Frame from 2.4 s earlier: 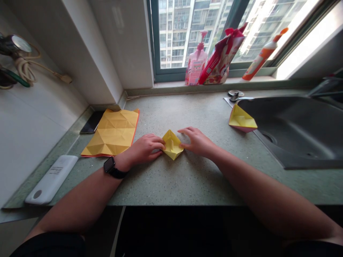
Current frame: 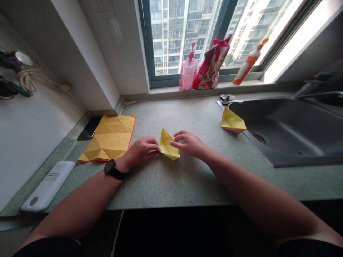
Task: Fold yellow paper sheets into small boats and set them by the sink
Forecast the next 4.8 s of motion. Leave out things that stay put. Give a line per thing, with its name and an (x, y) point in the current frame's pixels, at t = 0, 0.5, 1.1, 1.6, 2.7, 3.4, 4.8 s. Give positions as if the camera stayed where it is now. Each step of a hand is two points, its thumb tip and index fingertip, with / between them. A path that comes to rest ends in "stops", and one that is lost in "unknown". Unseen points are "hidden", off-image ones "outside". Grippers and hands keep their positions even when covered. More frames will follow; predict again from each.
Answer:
yellow paper boat: (168, 146) (169, 136) (191, 118) (260, 95) (240, 114) (240, 118) (240, 119)
left hand: (160, 151)/(160, 154) (159, 144)/(160, 143) (173, 138)/(183, 124) (215, 131)/(217, 129) (222, 125)/(224, 127) (224, 126)/(224, 129) (224, 127)/(230, 128)
right hand: (169, 144)/(172, 147) (173, 134)/(174, 137) (197, 112)/(197, 118) (271, 91)/(266, 97) (246, 107)/(248, 114) (247, 113)/(248, 118) (242, 115)/(248, 120)

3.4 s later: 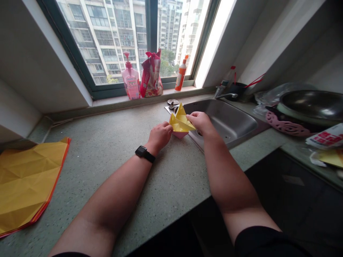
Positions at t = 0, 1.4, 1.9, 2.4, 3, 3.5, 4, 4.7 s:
left hand: (170, 131)/(172, 134) (171, 132)/(176, 132) (171, 132)/(176, 130) (173, 133)/(175, 132) (175, 137)/(175, 132) stops
right hand: (185, 117)/(187, 121) (182, 119)/(187, 123) (182, 120)/(187, 123) (183, 121)/(186, 123) (180, 121)/(183, 123) stops

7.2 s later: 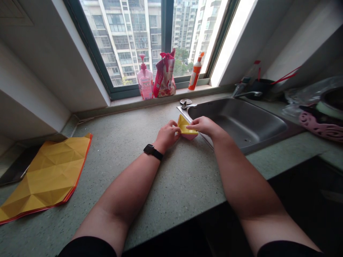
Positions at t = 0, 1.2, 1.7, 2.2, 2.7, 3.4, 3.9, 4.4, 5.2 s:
creased yellow paper sheet: (50, 173) (50, 173) (50, 173) (50, 173) (50, 173) (50, 173) (50, 173) (50, 173) (92, 157)
left hand: (180, 135)/(181, 134) (180, 135)/(183, 132) (183, 135)/(188, 129) (185, 137)/(187, 134) (185, 134)/(186, 137) (182, 129)/(183, 130) (158, 124)/(147, 140) (69, 182)/(69, 171) unknown
right hand: (184, 130)/(190, 131) (193, 127)/(197, 124) (193, 127)/(196, 124) (192, 126)/(196, 123) (194, 126)/(195, 123) (201, 115)/(201, 116) (193, 105)/(188, 106) (123, 150)/(122, 152) (126, 149)/(123, 151)

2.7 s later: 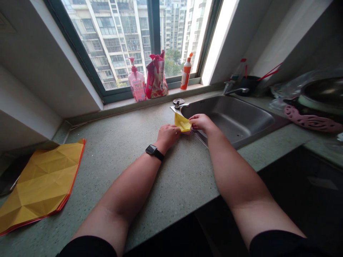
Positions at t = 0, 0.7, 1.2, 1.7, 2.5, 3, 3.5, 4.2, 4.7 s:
creased yellow paper sheet: (44, 181) (44, 181) (44, 181) (44, 181) (86, 162) (112, 150) (129, 163) (127, 162) (127, 162)
left hand: (179, 133)/(180, 136) (175, 128)/(177, 129) (149, 124)/(139, 141) (63, 190)/(62, 179) unknown
right hand: (187, 125)/(188, 121) (193, 114)/(193, 115) (182, 104)/(178, 106) (117, 153)/(117, 156) (120, 152)/(118, 154) (134, 131)/(131, 128) (129, 150)/(126, 148) (131, 153)/(128, 149) (121, 161)/(117, 151)

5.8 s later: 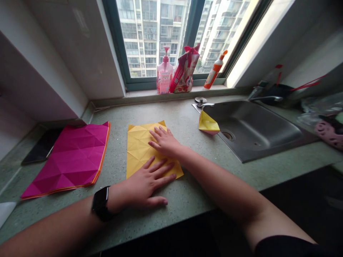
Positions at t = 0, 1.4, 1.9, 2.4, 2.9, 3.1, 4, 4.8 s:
creased yellow paper sheet: (151, 149) (149, 148) (153, 141) (149, 142) (150, 142) (150, 142) (149, 142) (147, 140)
left hand: (167, 205)/(177, 177) (144, 169)/(145, 174) (144, 129)/(147, 126) (146, 135)/(152, 131) (160, 145)/(164, 141) (160, 147)/(163, 139) (163, 149)/(160, 135) (138, 151)/(134, 137)
right hand: (147, 143)/(149, 132) (154, 147)/(151, 146) (157, 131)/(154, 132) (161, 129)/(162, 132) (164, 128)/(163, 129) (163, 131)/(162, 126) (160, 138)/(156, 134) (158, 139)/(155, 135)

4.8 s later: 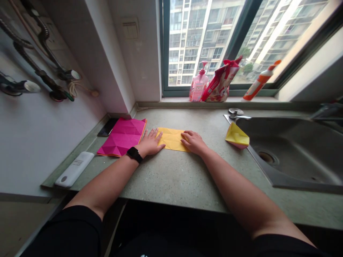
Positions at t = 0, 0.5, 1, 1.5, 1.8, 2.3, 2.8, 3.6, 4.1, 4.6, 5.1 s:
creased yellow paper sheet: (171, 139) (173, 136) (174, 138) (175, 138) (175, 136) (175, 134) (178, 135) (180, 134) (185, 139) (178, 140) (178, 139)
left hand: (163, 145)/(162, 134) (175, 149)/(174, 145) (173, 155)/(174, 146) (172, 153)/(172, 152) (170, 146)/(169, 148) (170, 142)/(169, 140) (164, 139)/(167, 138) (159, 130)/(158, 125) (167, 147)/(174, 138) (166, 143)/(169, 143) (165, 141)/(168, 140)
right hand: (182, 140)/(180, 136) (183, 139)/(181, 137) (185, 137)/(184, 137) (181, 142)/(180, 143) (182, 138)/(180, 143) (184, 140)/(181, 140) (185, 136)/(184, 136) (186, 131)/(186, 132) (189, 132)/(184, 133) (191, 135)/(192, 132) (191, 140)/(185, 134)

